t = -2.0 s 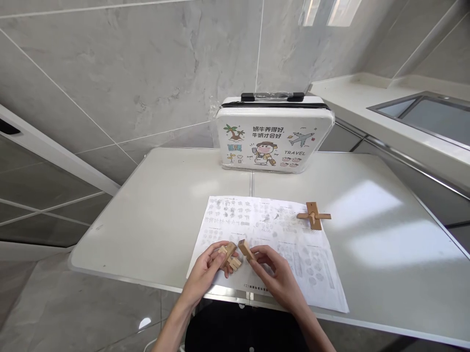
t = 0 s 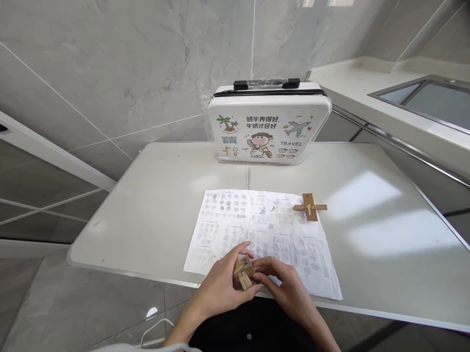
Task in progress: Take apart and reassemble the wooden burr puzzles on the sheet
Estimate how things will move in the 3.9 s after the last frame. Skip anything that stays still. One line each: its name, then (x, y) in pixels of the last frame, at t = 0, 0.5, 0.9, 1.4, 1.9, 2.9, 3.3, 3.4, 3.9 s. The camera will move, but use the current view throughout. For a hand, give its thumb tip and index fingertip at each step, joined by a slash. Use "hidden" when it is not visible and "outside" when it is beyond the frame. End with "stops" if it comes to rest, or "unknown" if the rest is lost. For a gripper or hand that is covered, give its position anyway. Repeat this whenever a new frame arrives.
chunky wooden burr puzzle: (244, 272) (246, 273) (248, 277) (255, 279) (255, 266) (284, 238) (297, 224) (296, 221) (294, 214)
left hand: (259, 287)/(254, 244) (262, 294)/(258, 246) (263, 300)/(257, 257) (258, 291)/(265, 251) (263, 281)/(259, 248) (226, 245)/(218, 219) (204, 232)/(198, 215) stops
right hand: (255, 273)/(251, 270) (257, 276)/(256, 274) (258, 277)/(258, 275) (261, 271)/(254, 257) (263, 263)/(255, 250) (298, 241)/(290, 244) (309, 225)/(305, 236) (306, 222)/(304, 235) (303, 226)/(299, 245)

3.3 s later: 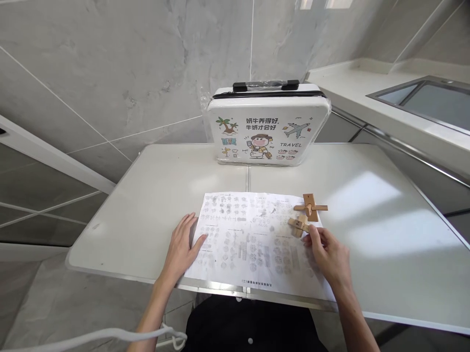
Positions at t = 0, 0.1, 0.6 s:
chunky wooden burr puzzle: (298, 226) (297, 223) (295, 216)
right hand: (310, 226)/(306, 238) (307, 223)/(305, 236) (304, 228)/(300, 247)

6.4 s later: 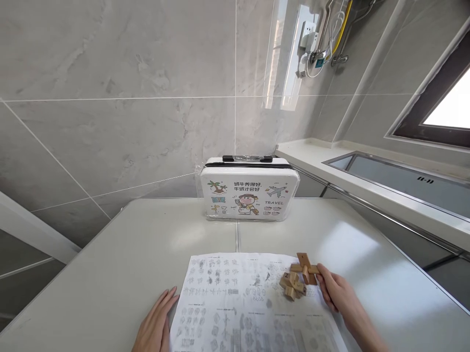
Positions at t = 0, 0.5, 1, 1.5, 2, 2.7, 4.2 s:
flat wooden slat with side notch: (306, 268) (256, 329) (243, 350) (243, 349) (237, 351) (251, 349) (263, 351)
flat notched wooden slat: hidden (259, 337) outside outside outside outside (208, 274)
flat slotted wooden slat: hidden hidden outside (251, 349) (244, 347) (245, 339) outside
right hand: (315, 261)/(321, 288) (275, 330)/outside (262, 345)/outside (261, 341)/(256, 345) (261, 341)/(257, 351) outside outside

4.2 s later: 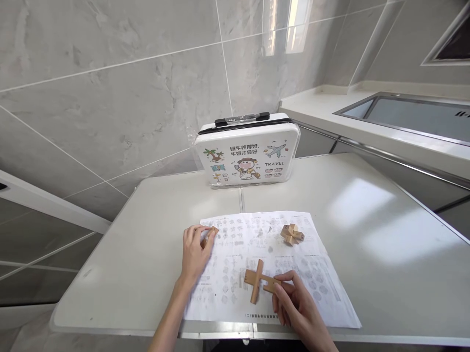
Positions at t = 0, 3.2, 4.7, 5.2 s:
flat wooden slat with side notch: (263, 282) (262, 286) (224, 264) (217, 244)
flat slotted wooden slat: (257, 282) (222, 276) hidden (201, 249)
left hand: (215, 235)/(214, 233) (227, 302)/(229, 254) (221, 272)/(236, 251) (198, 247)/(195, 229)

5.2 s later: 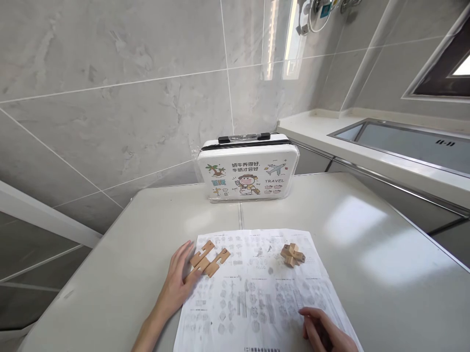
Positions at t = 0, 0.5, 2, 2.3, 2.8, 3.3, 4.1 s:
left hand: (197, 265)/(195, 245) (184, 258)/(185, 250) stops

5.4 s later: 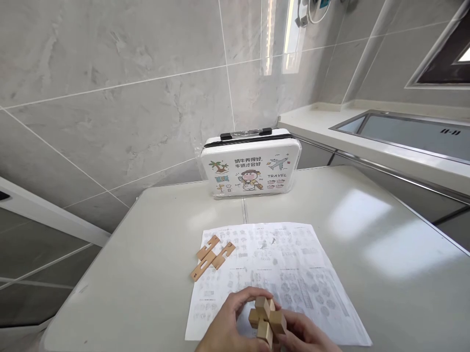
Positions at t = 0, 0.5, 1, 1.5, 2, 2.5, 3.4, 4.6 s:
chunky wooden burr puzzle: (267, 319) (265, 304) (267, 304) (268, 299) (258, 308) (252, 290) (256, 290) (208, 275)
left hand: outside/(270, 298) (277, 340)/(266, 288) (270, 336)/(274, 299) (269, 322)/(265, 292) (254, 304)/(254, 301) (232, 293)/(229, 297) (270, 309)/(261, 271) (214, 273)/(203, 259)
right hand: (276, 330)/(262, 339) (274, 310)/(266, 309) (279, 308)/(273, 303) (284, 308)/(279, 304) (267, 327)/(267, 332) (272, 299)/(277, 306) (297, 298)/(296, 304) (299, 298)/(296, 303)

